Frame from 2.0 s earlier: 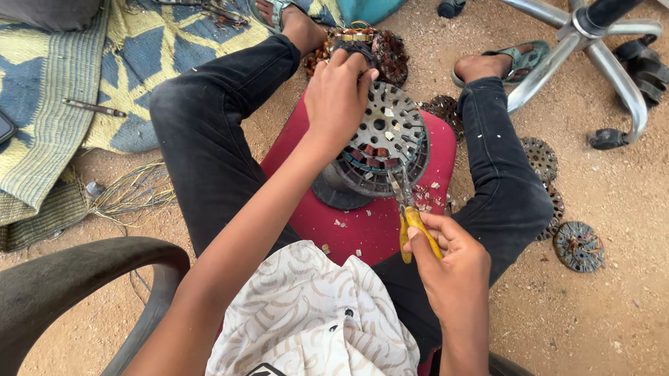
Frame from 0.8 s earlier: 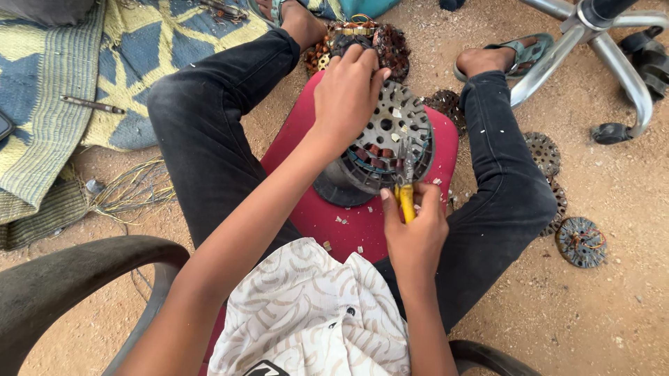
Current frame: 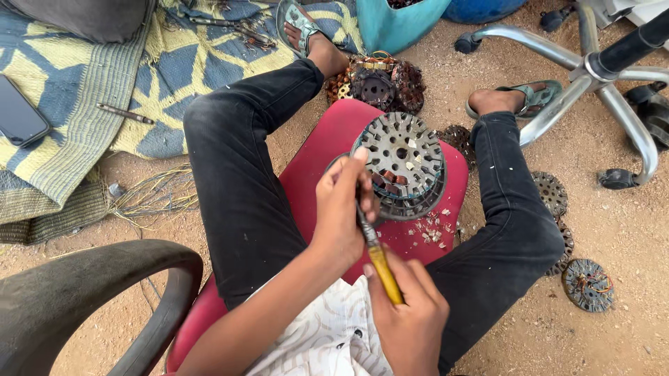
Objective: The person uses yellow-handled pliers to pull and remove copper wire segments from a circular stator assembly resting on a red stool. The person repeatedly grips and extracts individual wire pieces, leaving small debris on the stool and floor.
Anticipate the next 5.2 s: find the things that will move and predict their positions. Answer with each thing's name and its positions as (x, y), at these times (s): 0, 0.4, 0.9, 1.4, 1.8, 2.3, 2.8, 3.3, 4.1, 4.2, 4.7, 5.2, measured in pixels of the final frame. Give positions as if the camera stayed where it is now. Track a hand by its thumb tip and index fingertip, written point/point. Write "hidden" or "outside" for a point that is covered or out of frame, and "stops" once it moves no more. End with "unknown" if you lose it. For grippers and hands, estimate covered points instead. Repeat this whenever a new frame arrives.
yellow-handled pliers: (374, 249) (410, 232) (412, 213) (412, 213) (409, 225) (411, 231) (406, 239) (407, 235) (420, 210) (427, 215) (393, 240) (416, 216)
round slotted metal stator: (401, 155) (401, 152) (404, 154) (407, 153) (402, 152) (395, 142) (404, 156) (404, 157) (403, 147) (403, 148) (399, 145) (404, 148)
bunch of copper wire pieces: hidden hidden hidden hidden hidden hidden (416, 99) (416, 109) (404, 107) (399, 104) (382, 175) (415, 96)
left hand: (360, 153)/(357, 180) (415, 71)/(397, 82) (427, 113)/(411, 109) (429, 110)/(416, 105) (426, 88)/(410, 86) (445, 163)/(424, 162) (446, 113)/(414, 100) (433, 113)/(419, 97) (429, 106)/(406, 97) (427, 104)/(400, 103) (412, 154)/(402, 176) (449, 103)/(415, 101)
right hand: (370, 271)/(385, 248) (406, 251)/(419, 233) (405, 220)/(421, 221) (406, 226)/(418, 225) (397, 230)/(407, 231) (406, 239)/(403, 244) (404, 256)/(402, 261) (408, 253)/(415, 252) (407, 212)/(421, 216) (413, 213)/(424, 220) (384, 251)/(397, 237) (417, 229)/(425, 217)

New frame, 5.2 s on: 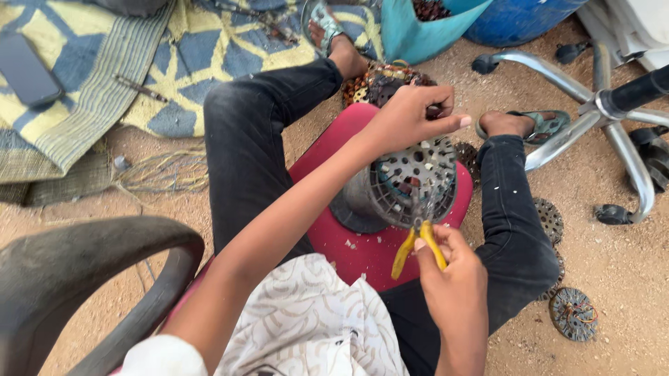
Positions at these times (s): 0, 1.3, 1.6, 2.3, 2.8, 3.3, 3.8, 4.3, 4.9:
yellow-handled pliers: (420, 227) (407, 238) (405, 238) (401, 223) (423, 225) (411, 255) (402, 250) (393, 210) (396, 213)
bunch of copper wire pieces: (434, 110) (402, 115) (424, 111) (431, 121) (419, 119) (393, 203) (370, 180) (351, 175) (362, 182)
left hand: (466, 121)/(433, 115) (430, 121)/(410, 119) (448, 119)/(429, 111) (444, 135)/(431, 119) (447, 136)/(434, 128) (422, 227)/(424, 217) (394, 203)/(398, 190) (358, 148)/(371, 154) (372, 157)/(384, 163)
right hand: (420, 240)/(428, 229) (399, 250)/(417, 236) (401, 257)/(414, 242) (396, 229)/(410, 222) (409, 226)/(421, 231) (398, 258)/(403, 261) (393, 257)/(398, 254) (381, 222)/(415, 201) (392, 228)/(438, 202)

